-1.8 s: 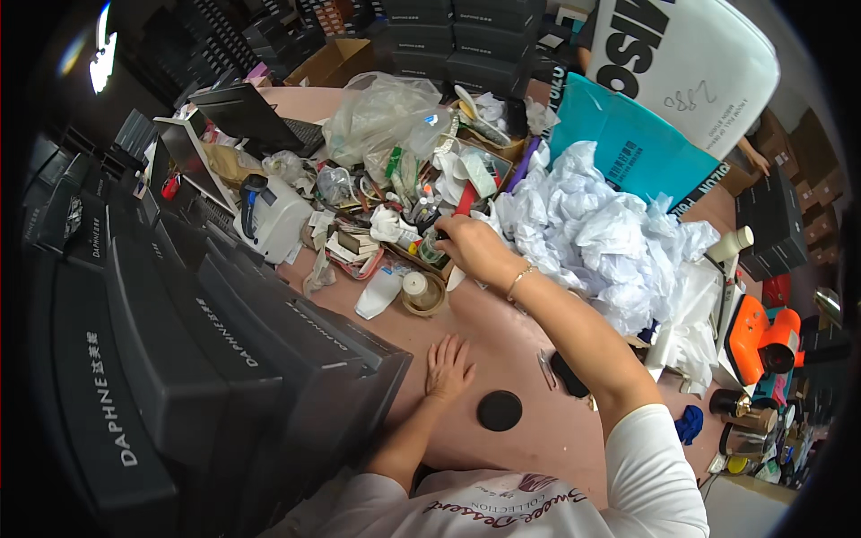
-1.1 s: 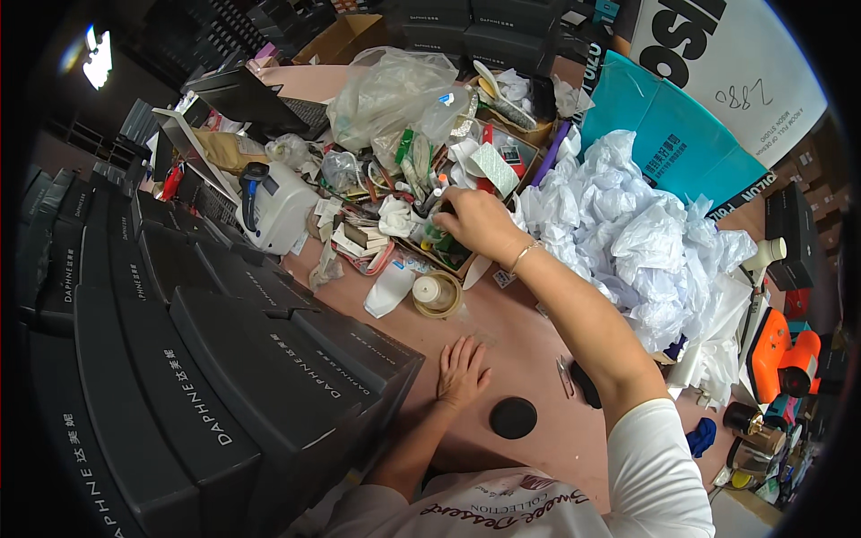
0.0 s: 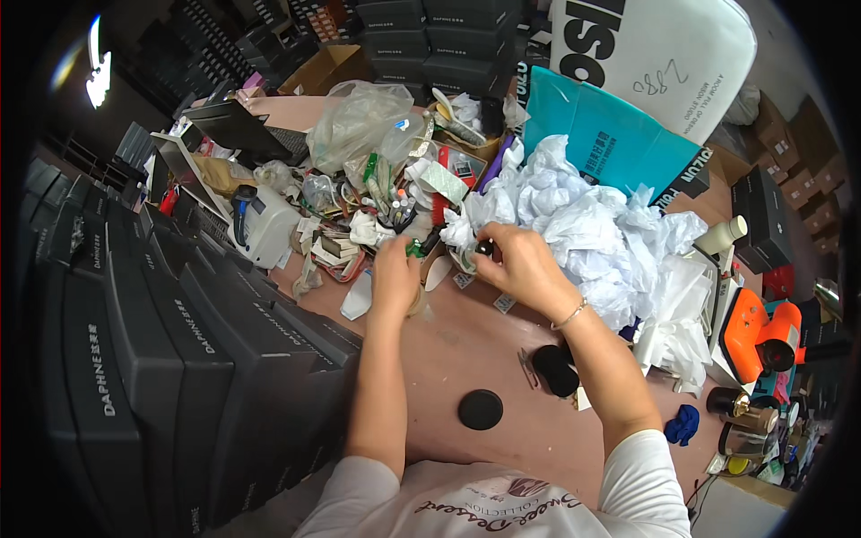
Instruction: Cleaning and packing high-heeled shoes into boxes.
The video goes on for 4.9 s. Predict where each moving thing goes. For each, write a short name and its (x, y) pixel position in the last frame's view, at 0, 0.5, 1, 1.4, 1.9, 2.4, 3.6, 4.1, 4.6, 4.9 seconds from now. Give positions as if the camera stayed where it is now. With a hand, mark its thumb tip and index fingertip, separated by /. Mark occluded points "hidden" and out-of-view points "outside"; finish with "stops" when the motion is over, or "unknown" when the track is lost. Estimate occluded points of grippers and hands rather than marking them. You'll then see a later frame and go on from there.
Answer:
small clear bottle with black cap: (472, 256) (506, 292) (422, 244) (410, 250) (409, 260) hidden hidden hidden hidden hidden
round black tin: (480, 409) (480, 409) (480, 409) (480, 409) (480, 409) (480, 409) (480, 399) (511, 435) (521, 450) (524, 454)
left hand: (412, 253)/(406, 237) (411, 247)/(407, 243) (406, 235)/(403, 235) (401, 242)/(399, 237) (407, 247)/(400, 239) (502, 361)/(504, 345) (478, 424)/(480, 379) (516, 464)/(498, 399) (530, 490)/(510, 419) (535, 499)/(508, 426)
right hand: (479, 257)/(486, 241) (512, 296)/(519, 283) (428, 249)/(427, 232) (415, 247)/(414, 231) (424, 274)/(420, 261) (593, 409)/(568, 401) (567, 459)/(563, 464) (537, 454)/(525, 422) (551, 469)/(526, 436) (556, 479)/(527, 437)

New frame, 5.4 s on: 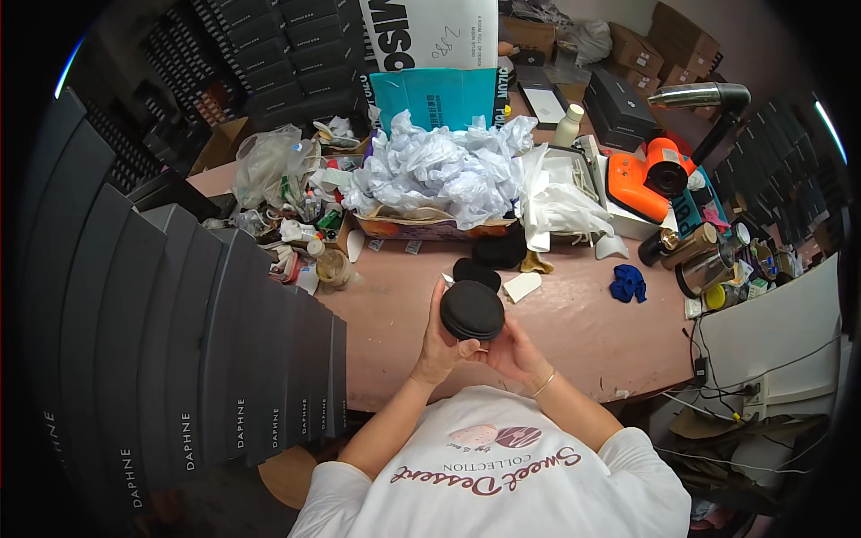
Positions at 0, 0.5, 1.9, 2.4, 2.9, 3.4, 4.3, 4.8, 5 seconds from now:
round black tin: (471, 311) (484, 337) (463, 359) (465, 371) (459, 364) (458, 352) (469, 354) (469, 325) (461, 333)
left hand: (483, 347)/(442, 281) (487, 374)/(462, 301) (435, 344)/(468, 339) (437, 350)/(472, 346) (436, 340)/(463, 340) (431, 332)/(462, 327) (447, 324)/(480, 326) (429, 309)/(468, 304) (426, 313)/(467, 303)
right hand: (507, 312)/(475, 307) (483, 371)/(486, 293) (461, 392)/(461, 329) (467, 402)/(457, 342) (456, 392)/(457, 333) (457, 383)/(453, 318) (486, 383)/(454, 332) (492, 355)/(479, 283) (483, 368)/(476, 291)

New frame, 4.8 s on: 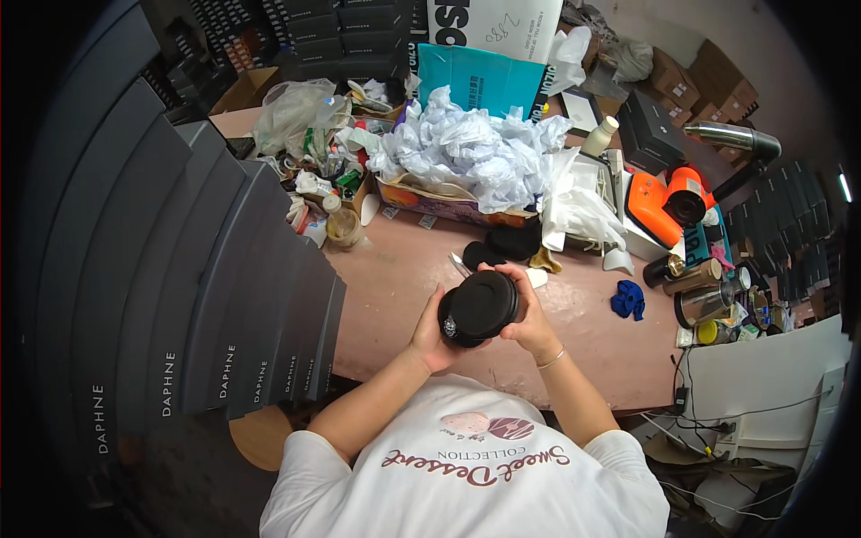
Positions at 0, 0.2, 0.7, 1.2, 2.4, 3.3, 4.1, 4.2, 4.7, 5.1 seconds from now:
round black tin: (479, 307) (471, 312) (453, 318) (459, 320) (425, 237) stops
blue cloth: (627, 300) (627, 300) (627, 300) (627, 300) (627, 300) (622, 297) (599, 315) (602, 304) (599, 286) (599, 286)
left hand: (440, 284)/(479, 287) (436, 287)/(478, 285) (422, 295)/(463, 293) (423, 293)/(466, 292) (384, 272)/(409, 268) (530, 340)/(525, 336) (516, 379)/(511, 359) (504, 383)/(492, 358) (381, 432)/(353, 417) (355, 461)/(344, 449)
right hand: (501, 339)/(496, 266) (488, 351)/(492, 274) (464, 360)/(479, 287) (458, 363)/(484, 284) (422, 261)/(429, 220) (609, 298)/(618, 296) (589, 317)/(592, 306) (595, 308)/(601, 293) unknown

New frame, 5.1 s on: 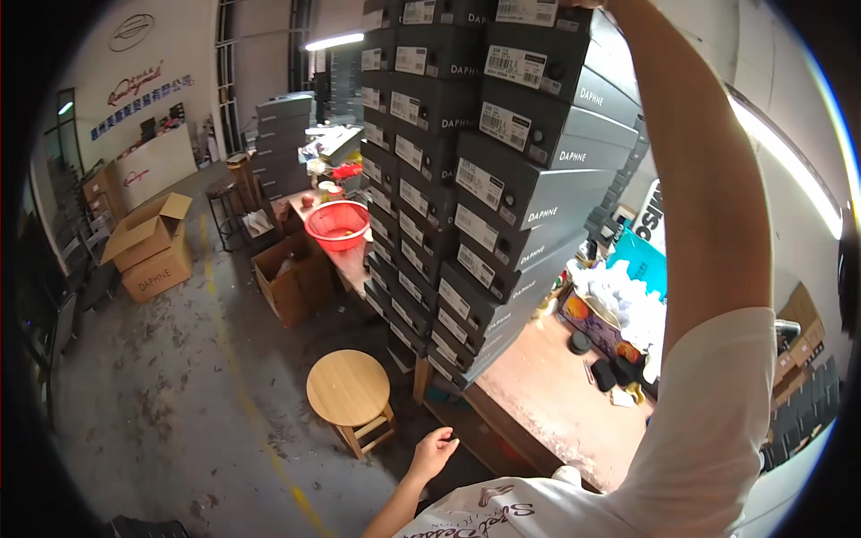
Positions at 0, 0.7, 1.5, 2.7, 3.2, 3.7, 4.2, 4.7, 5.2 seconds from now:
dark grey shoebox base: (538, 11) (695, 304) (572, 401) (604, 363) stops
dark grey DAPHNE shoebox lid: hidden (724, 290) (548, 417) (535, 361) stops
cream slingback high-heeled shoe: hidden hidden hidden (580, 405) (561, 392) (536, 404) (536, 412) (538, 410) (586, 395)
white translucent shoe wrapping bag: hidden hidden hidden (591, 395) (560, 365) (536, 380) (537, 392) (533, 388) (591, 392)
black oval sponge pad: (603, 375) (603, 375) (603, 375) (603, 375) (603, 375) (603, 375) (596, 350) (562, 319) (562, 319)
left hand: (458, 441)/(451, 429) (549, 352)/(554, 352) (542, 406)/(525, 411) (568, 416)/(565, 411) (554, 380)/(551, 381) (540, 392)/(535, 395) (538, 401)/(534, 406) (538, 400)/(534, 400) (575, 403)/(569, 409)
right hand: (560, 6)/outside (710, 358)/(738, 336) (581, 441)/(581, 442) (592, 416)/(597, 406) (595, 392)/(612, 385) (596, 393)/(599, 388) (596, 357)/(598, 355) (583, 346)/(583, 349) (606, 399)/(610, 389)

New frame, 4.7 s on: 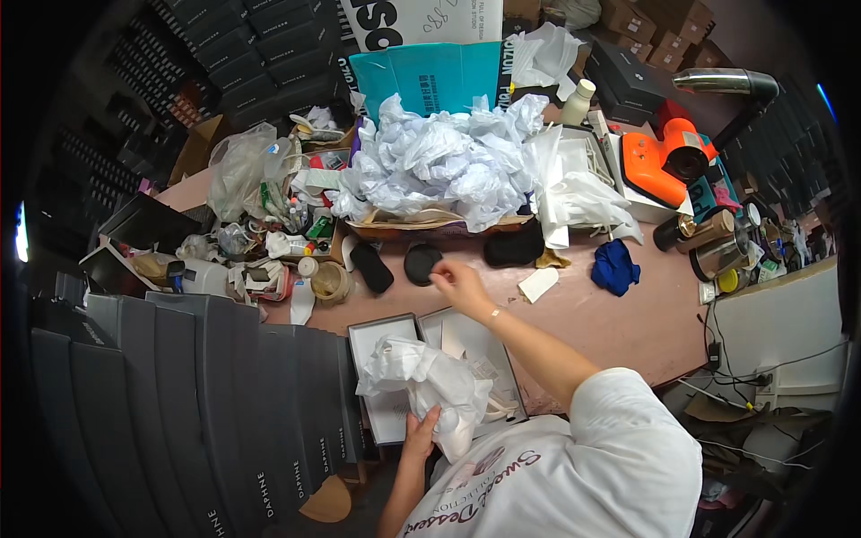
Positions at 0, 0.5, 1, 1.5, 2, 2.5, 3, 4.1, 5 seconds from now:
cream slingback high-heeled shoe: (448, 410) (488, 378) (453, 366) (564, 350) (465, 370) (474, 366) (483, 369) (472, 366) (491, 383)
white translucent shoe wrapping bag: (422, 381) (492, 364) (456, 381) (411, 384) (393, 411) stops
crumpled white paper stuffing wad: hidden hidden hidden (551, 344) (463, 361) (513, 288) (513, 288) (538, 302) (499, 392)
white forefoot insole pad: hidden hidden hidden hidden hidden (467, 359) (488, 371) (466, 351) hidden
left hand: (438, 407)/(436, 394) (478, 408)/(481, 388) (450, 408)/(446, 371) (368, 404)/(358, 390) (429, 354)/(468, 342) (436, 351)/(476, 343) (446, 355)/(479, 345) (470, 359)/(457, 338) (495, 400)/(472, 341)
right hand: (433, 280)/(437, 277) (517, 375)/(515, 332) (511, 417)/(508, 400) (596, 348)/(595, 328) (501, 399)/(495, 365) (497, 377)/(493, 348) (502, 393)/(499, 368) (539, 311)/(533, 293) (498, 379)/(508, 357)

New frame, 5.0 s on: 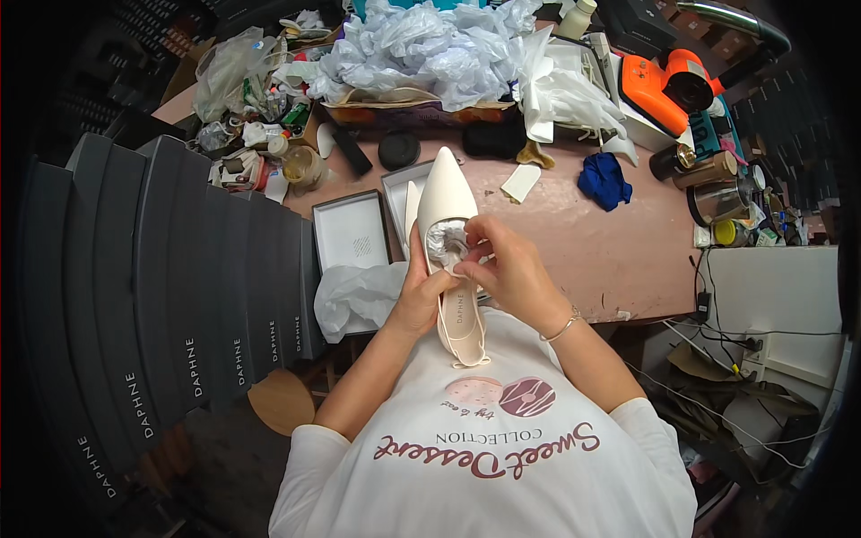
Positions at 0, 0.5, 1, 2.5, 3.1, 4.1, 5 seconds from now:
cream slingback high-heeled shoe: (451, 256) (455, 230) (377, 230) (333, 253) (333, 253) (333, 253) (336, 224)
cream slingback high-heeled shoe: (413, 215) (413, 215) (413, 215) (426, 254) (448, 257) (445, 211) (460, 218)
crumpled white paper stuffing wad: (447, 242) (444, 201) hidden hidden hidden hidden hidden
left hand: (456, 281)/(437, 215) (458, 253)/(423, 212) (319, 197)/(393, 180) (389, 245)/(425, 235) (407, 244)/(455, 250) (413, 255)/(406, 229) (353, 265)/(345, 254)
right hand: (461, 257)/(472, 231) (462, 207)/(467, 167) (475, 263)/(471, 251) (431, 251)/(443, 252) (438, 244)/(445, 181) (437, 257)/(434, 232) (461, 257)/(449, 231)

